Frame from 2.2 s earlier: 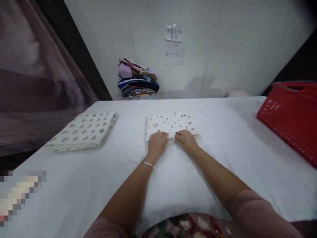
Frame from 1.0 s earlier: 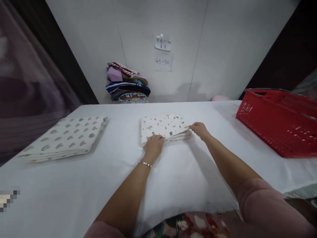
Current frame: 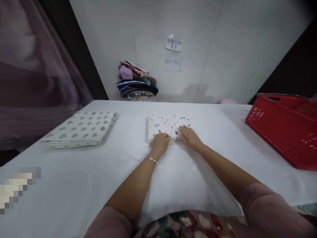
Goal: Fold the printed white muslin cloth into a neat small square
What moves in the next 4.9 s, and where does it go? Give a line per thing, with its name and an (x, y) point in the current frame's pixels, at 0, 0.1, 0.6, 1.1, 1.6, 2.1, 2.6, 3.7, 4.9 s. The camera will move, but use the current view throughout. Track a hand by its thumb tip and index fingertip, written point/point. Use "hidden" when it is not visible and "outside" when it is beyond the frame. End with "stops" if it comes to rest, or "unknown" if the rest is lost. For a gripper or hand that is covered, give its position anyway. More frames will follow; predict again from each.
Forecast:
white muslin cloth with small scattered prints: (170, 128) (170, 127) (172, 128) (172, 129) (172, 128) (172, 129) (172, 141) (173, 140) (165, 134)
left hand: (169, 140)/(171, 139) (168, 140)/(171, 139) (150, 136)/(151, 137) (151, 137)/(149, 134) (153, 137)/(147, 136) (153, 140)/(146, 135) (151, 153)/(144, 146) (154, 137)/(146, 131) (183, 152)/(181, 147)
right hand: (182, 138)/(179, 130) (179, 142)/(176, 133) (180, 143)/(177, 135) (180, 143)/(177, 134) (180, 144)/(177, 135) (184, 139)/(177, 135) (191, 157)/(181, 150) (188, 132)/(188, 126) (188, 150)/(187, 150)

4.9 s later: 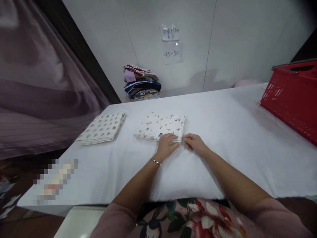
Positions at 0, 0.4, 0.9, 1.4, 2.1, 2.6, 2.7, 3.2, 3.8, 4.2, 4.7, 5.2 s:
right hand: (184, 140)/(184, 140) (182, 142)/(182, 143) (180, 141)/(183, 145) (180, 140)/(182, 143) (180, 139)/(182, 144) (178, 144)/(183, 147) (179, 143)/(183, 146) (179, 140)/(182, 144) (179, 144)/(180, 145) (177, 141)/(180, 145) (179, 143)/(181, 144) (180, 141)/(180, 142)

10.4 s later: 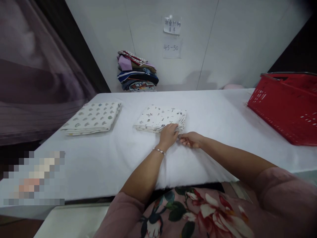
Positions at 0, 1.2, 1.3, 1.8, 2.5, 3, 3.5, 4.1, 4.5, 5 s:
white muslin cloth with small scattered prints: (161, 119) (162, 119) (163, 120) (163, 121) (166, 122) (165, 123) (166, 123) (170, 122) stops
left hand: (176, 131)/(178, 126) (176, 133)/(180, 129) (177, 135)/(181, 131) (176, 135)/(179, 133) (141, 133)/(139, 131) (135, 134)/(137, 133) (138, 136)/(136, 126) (145, 136)/(142, 129) (147, 136)/(147, 135) (148, 137)/(148, 135)
right hand: (180, 135)/(180, 137) (184, 128)/(182, 133) (184, 126)/(182, 135) (182, 132)/(181, 136) (185, 132)/(183, 134) (184, 133)/(183, 136) (184, 134)/(184, 138) (192, 130)/(193, 131) (192, 129)/(195, 128) (192, 129)/(194, 128)

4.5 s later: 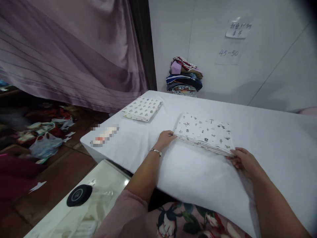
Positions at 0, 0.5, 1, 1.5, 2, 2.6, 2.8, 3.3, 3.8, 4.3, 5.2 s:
left hand: (176, 137)/(175, 136) (176, 138)/(177, 137) (173, 138)/(175, 137) (176, 134)/(174, 134) (198, 139)/(199, 138) (200, 140)/(201, 141) (200, 140)/(201, 141) (200, 142)/(201, 141) stops
right hand: (229, 150)/(232, 150) (229, 150)/(232, 150) (228, 150)/(232, 149) (228, 150)/(231, 149) (229, 149)/(231, 150) (216, 145)/(212, 146) (217, 145)/(214, 145) (216, 147)/(213, 146) (217, 146)/(213, 145) (215, 149)/(213, 146) (217, 145)/(213, 145)

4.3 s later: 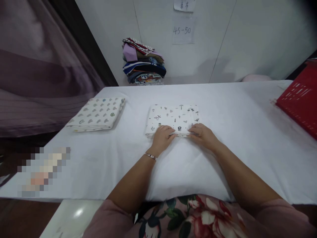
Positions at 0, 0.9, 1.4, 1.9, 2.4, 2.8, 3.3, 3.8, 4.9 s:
white muslin cloth with small scattered prints: (173, 120) (174, 120) (174, 120) (173, 120) (173, 120) (174, 120) (173, 120) (174, 120) (181, 121)
left hand: (176, 134)/(176, 132) (176, 133)/(177, 130) (171, 133)/(176, 131) (171, 134)/(175, 133) (171, 136)/(175, 134) (173, 135)/(176, 133) (175, 136)/(176, 133) (175, 136)/(177, 132) (180, 140)/(182, 140)
right hand: (190, 135)/(187, 133) (191, 132)/(188, 132) (191, 133)/(187, 130) (193, 132)/(188, 132) (193, 134)/(187, 134) (193, 136)/(187, 135) (194, 133)/(188, 132) (195, 135)/(189, 135) (207, 130)/(202, 128)

